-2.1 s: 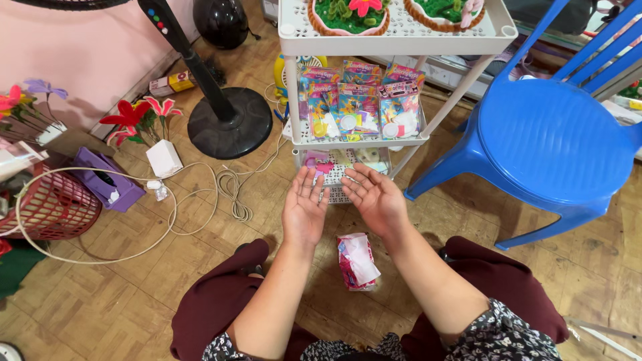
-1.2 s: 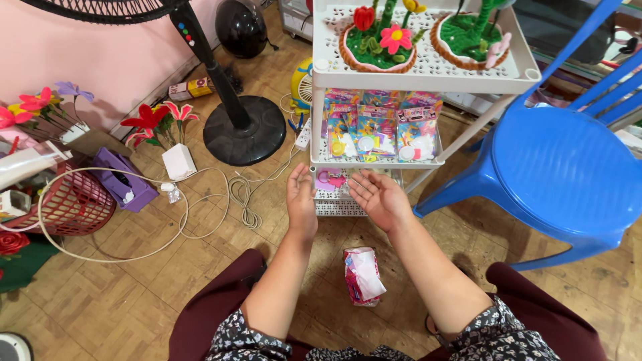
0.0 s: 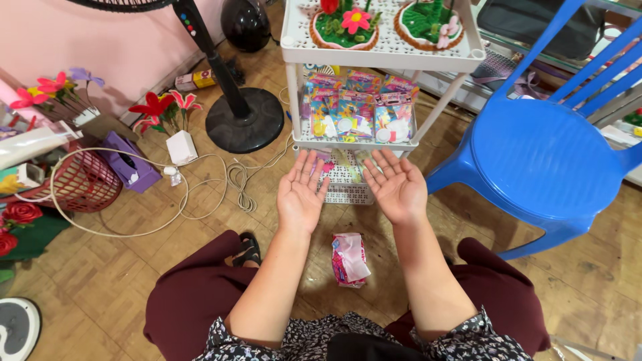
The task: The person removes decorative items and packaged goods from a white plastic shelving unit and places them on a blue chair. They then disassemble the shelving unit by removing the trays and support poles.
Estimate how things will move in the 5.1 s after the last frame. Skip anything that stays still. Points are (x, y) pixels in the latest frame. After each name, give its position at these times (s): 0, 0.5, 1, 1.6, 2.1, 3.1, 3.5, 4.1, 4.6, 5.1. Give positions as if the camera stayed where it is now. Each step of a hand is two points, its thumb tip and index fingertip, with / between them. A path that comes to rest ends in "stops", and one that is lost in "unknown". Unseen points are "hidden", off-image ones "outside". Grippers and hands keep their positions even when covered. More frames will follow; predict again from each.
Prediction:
white plastic shelving unit: (359, 110) (359, 110) (359, 110) (359, 110) (359, 110) (359, 119) (358, 118) (342, 116) (337, 110) (344, 100)
blue plastic chair: (545, 155) (545, 155) (545, 155) (545, 155) (545, 155) (545, 155) (545, 155) (545, 155) (545, 155) (567, 147)
left hand: (293, 170)/(306, 152) (297, 165)/(278, 143) (302, 157)/(304, 149) (301, 156)/(301, 143) (297, 158)/(286, 130) (314, 183)/(306, 172) (304, 182)/(305, 178) (294, 183)/(295, 181) (359, 201)/(351, 193) (487, 184)/(479, 159)
right hand: (405, 160)/(385, 152) (368, 160)/(358, 160) (354, 153)/(344, 152) (357, 148)/(351, 151) (355, 155)/(350, 158) (385, 183)/(391, 176) (385, 177)/(385, 180) (372, 172)/(374, 174) (428, 175)/(440, 160) (564, 197)/(585, 190)

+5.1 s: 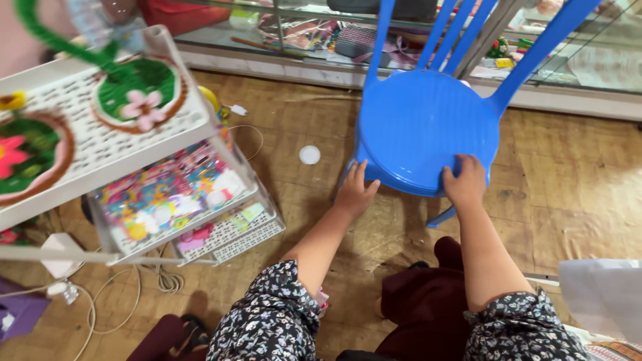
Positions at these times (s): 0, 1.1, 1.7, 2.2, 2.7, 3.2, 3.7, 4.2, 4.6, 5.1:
blue plastic chair: (426, 128) (351, 137) (344, 141) (342, 146) (334, 156) stops
pink pipe-cleaner ornament with red, pink and yellow flowers: (22, 155) (22, 155) (22, 155) (22, 155) (22, 155) (22, 155) (22, 155) (22, 155) (2, 158) outside
left hand: (377, 183)/(362, 160) (301, 174)/(283, 166) (297, 183)/(276, 180) (302, 197)/(288, 185) (219, 237)/(250, 216) (192, 275)/(208, 258) (212, 264)/(224, 248) (200, 258)/(212, 243) (194, 260)/(207, 244) (188, 271)/(201, 244)
right hand: (446, 170)/(460, 156) (397, 163)/(414, 148) (396, 163)/(413, 149) (381, 162)/(393, 153) (229, 280)/(211, 256) outside (144, 127)/(138, 122) (74, 49)/(107, 46) outside/(2, 49) (98, 68)/(107, 52)

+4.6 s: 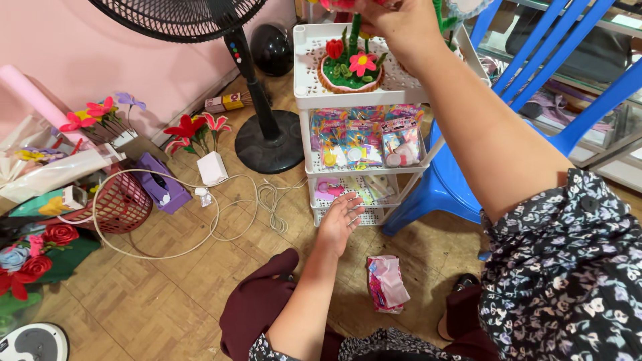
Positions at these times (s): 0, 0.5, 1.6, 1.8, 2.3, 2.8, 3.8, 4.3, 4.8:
pink pipe-cleaner ornament with red, pink and yellow flowers: (350, 67) (406, 70) (482, 143) (484, 133) (480, 131) stops
blue pipe-cleaner ornament with pale pink flower: (446, 48) (446, 48) (446, 48) (446, 48) (446, 48) (446, 48) (419, 57) (426, 46) (545, 75)
left hand: (343, 202)/(353, 195) (352, 204)/(361, 190) (450, 170)/(444, 166) (456, 153)/(456, 149) (466, 148)/(465, 140) (470, 148)/(470, 141) (410, 19)/(403, 6) outside (519, 18)/outside
right hand: (358, 6)/(358, 4) (477, 25)/(476, 17) (495, 140)/(494, 121) (494, 129)/(494, 111) (502, 126)/(504, 110) (502, 125)/(498, 109) (438, 12)/outside outside (588, 63)/outside

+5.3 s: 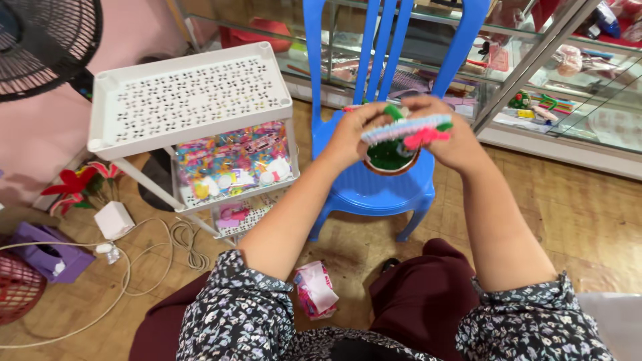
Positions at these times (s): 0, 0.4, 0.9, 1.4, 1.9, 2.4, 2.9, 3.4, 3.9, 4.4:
blue pipe-cleaner ornament with pale pink flower: (392, 148) (390, 175) (399, 139) (393, 133) stops
colorful toy packet with pale pink and black header: (271, 160) (271, 160) (271, 160) (271, 160) (271, 160) (271, 160) (271, 160) (261, 161) (242, 205) (240, 204)
colorful toy packet with purple header: (234, 170) (234, 170) (234, 170) (234, 170) (234, 170) (234, 170) (234, 170) (234, 170) (234, 170) (252, 158)
left hand: (388, 121)/(395, 113) (392, 155)/(398, 150) (366, 150)/(372, 141) (366, 154)/(371, 147) (357, 158)/(362, 150) (297, 183)/(305, 175) (228, 211)/(232, 198) (221, 219)/(228, 210) (229, 218)/(243, 199) (230, 216)/(239, 204)
right hand: (412, 139)/(406, 119) (393, 161)/(383, 153) (403, 145)/(397, 133) (395, 134)/(393, 124) (405, 155)/(408, 142) (312, 199)/(304, 185) (275, 168)/(265, 147) (272, 158)/(270, 152) (246, 185)/(239, 173) (262, 155)/(263, 150)

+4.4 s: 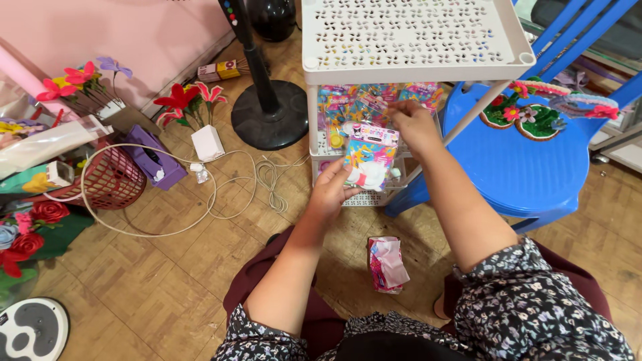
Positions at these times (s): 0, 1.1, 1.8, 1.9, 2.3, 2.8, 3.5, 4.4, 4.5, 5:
colorful toy packet with pale pink and black header: (369, 158) (351, 152) hidden hidden hidden hidden hidden hidden hidden hidden
colorful toy packet with purple header: (377, 113) (387, 145) (448, 179) (458, 177) (478, 158) (464, 122) (474, 115) stops
colorful toy packet with white figure: (421, 97) (421, 97) (421, 97) (421, 97) (421, 97) (421, 97) (421, 97) (421, 97) (421, 97) (413, 112)
left hand: (347, 167)/(354, 158) (338, 165)/(344, 156) (436, 188)/(439, 179) (446, 185)/(449, 177) (457, 166)/(453, 162) (446, 131)/(435, 124) (455, 136)/(433, 121) (384, 173)/(390, 166) (380, 173)/(386, 166) (371, 175)/(378, 168)
right hand: (389, 112)/(388, 107) (412, 140)/(426, 114) (457, 183)/(466, 170) (464, 186)/(468, 173) (480, 169)/(486, 157) (465, 136)/(469, 124) (482, 126)/(492, 122) (389, 121)/(397, 108) (392, 112)/(411, 95) (424, 102)/(419, 95)

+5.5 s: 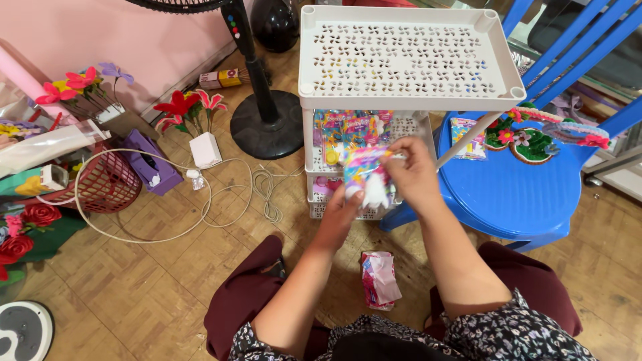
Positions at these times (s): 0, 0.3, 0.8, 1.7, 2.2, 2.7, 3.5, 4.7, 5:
colorful toy packet with white figure: (367, 178) (357, 184) (337, 191) (344, 188) (395, 203) (466, 173) (447, 141) (467, 139) (471, 138)
colorful toy packet with pink header: (359, 130) (359, 130) (353, 131) (395, 166) (414, 210) (493, 178) (507, 151) (496, 151) (505, 151)
left hand: (359, 192)/(363, 180) (351, 195)/(358, 188) (334, 200)/(339, 192) (336, 196)/(342, 187) (402, 224)/(401, 213) (467, 195)/(457, 182) (483, 174)/(466, 152) (452, 170)/(470, 141) (467, 172)/(479, 145)
right hand: (387, 157)/(395, 147) (377, 139)/(393, 126) (362, 140)/(377, 123) (406, 162)/(405, 156) (418, 208)/(413, 198) (483, 190)/(484, 173) (499, 159)/(507, 144) (496, 159)/(525, 142) (507, 160)/(530, 144)

